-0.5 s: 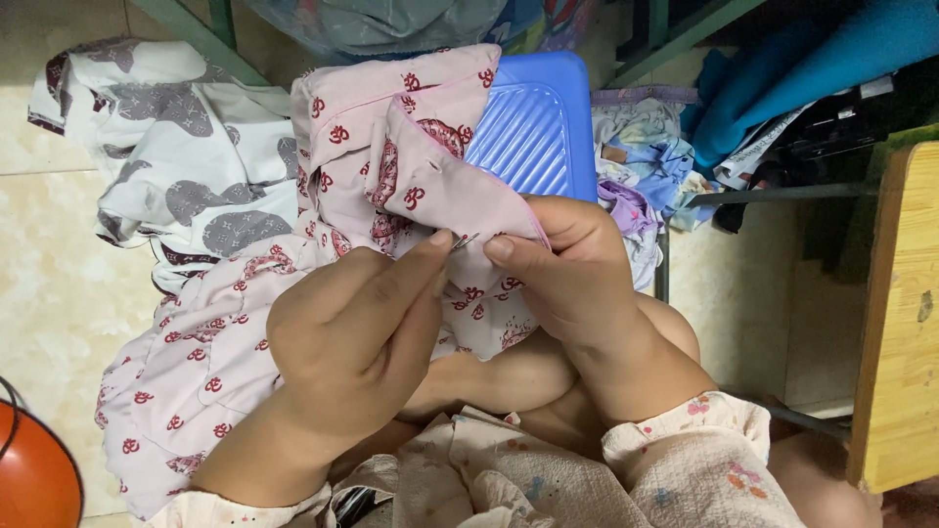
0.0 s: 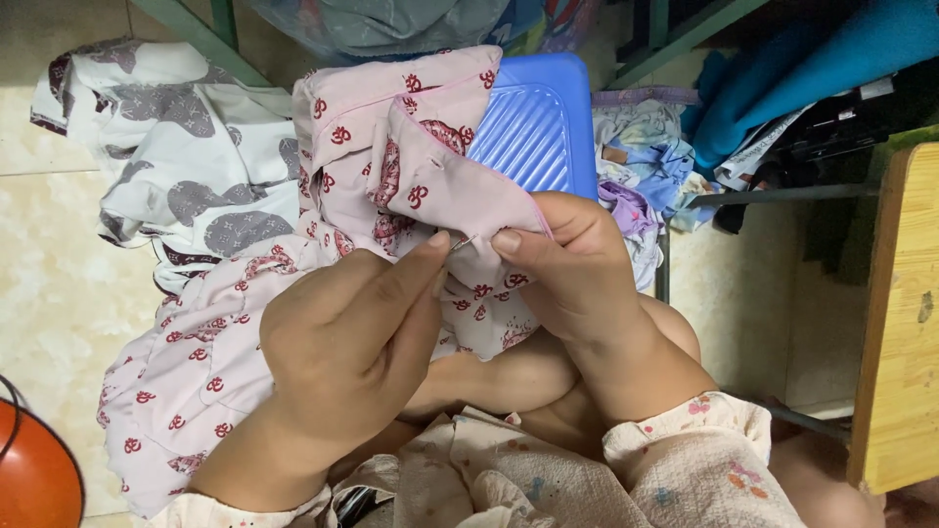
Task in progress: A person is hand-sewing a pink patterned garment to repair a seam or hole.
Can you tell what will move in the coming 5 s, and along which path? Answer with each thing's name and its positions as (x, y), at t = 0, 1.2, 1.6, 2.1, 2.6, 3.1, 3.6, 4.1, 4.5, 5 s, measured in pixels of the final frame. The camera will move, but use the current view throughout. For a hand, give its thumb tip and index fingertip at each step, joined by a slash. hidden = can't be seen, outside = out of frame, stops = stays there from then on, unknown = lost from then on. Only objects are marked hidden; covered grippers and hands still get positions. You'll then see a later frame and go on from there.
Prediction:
pink garment with red pattern: (367, 213) (369, 216) (368, 217) (394, 223) (378, 179) (372, 188) (364, 214) stops
cream-handled seam ripper: (452, 248) (454, 251) (452, 249) (357, 238) (411, 255) (409, 259) (446, 262) (458, 255) (458, 255) (456, 265)
left hand: (426, 274)/(441, 238) (427, 281)/(442, 243) (428, 277)/(443, 242) (400, 230)/(384, 168) (437, 273)/(449, 226) (430, 274)/(426, 264) (432, 279)/(447, 237) (441, 277)/(453, 240) (439, 276)/(451, 240) (429, 292)/(446, 253)
right hand: (509, 246)/(491, 219) (515, 243)/(492, 224) (512, 244)/(493, 235) (504, 256)/(485, 248) (506, 248)/(478, 233) (472, 284)/(450, 260) (522, 244)/(518, 254) (519, 249)/(508, 241) stops

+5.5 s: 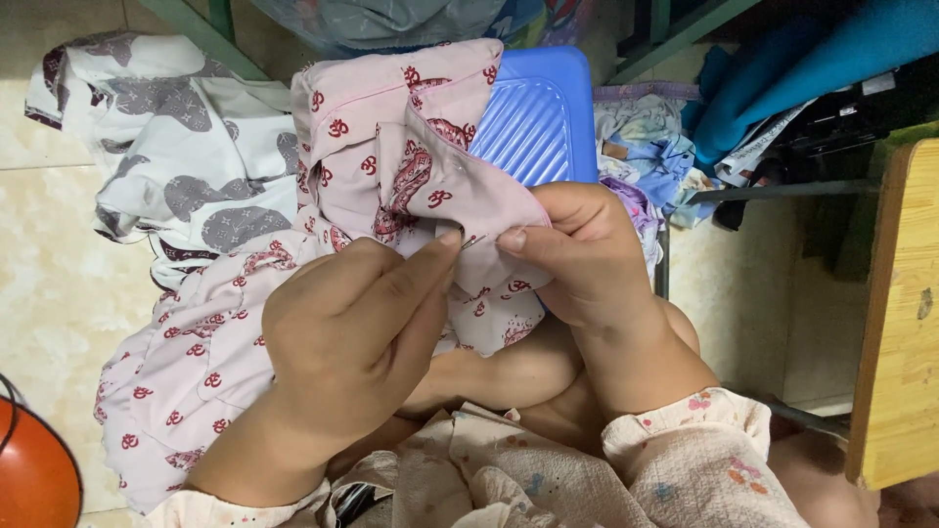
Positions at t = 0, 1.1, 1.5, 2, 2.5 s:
left hand: (439, 272)/(451, 238) (459, 290)/(469, 258) (442, 275)/(456, 240) (444, 263)/(456, 233) (443, 265)/(455, 231)
right hand: (515, 243)/(507, 233) (495, 256)/(485, 221) (509, 238)/(498, 210) (505, 245)/(493, 228) (507, 242)/(488, 216)

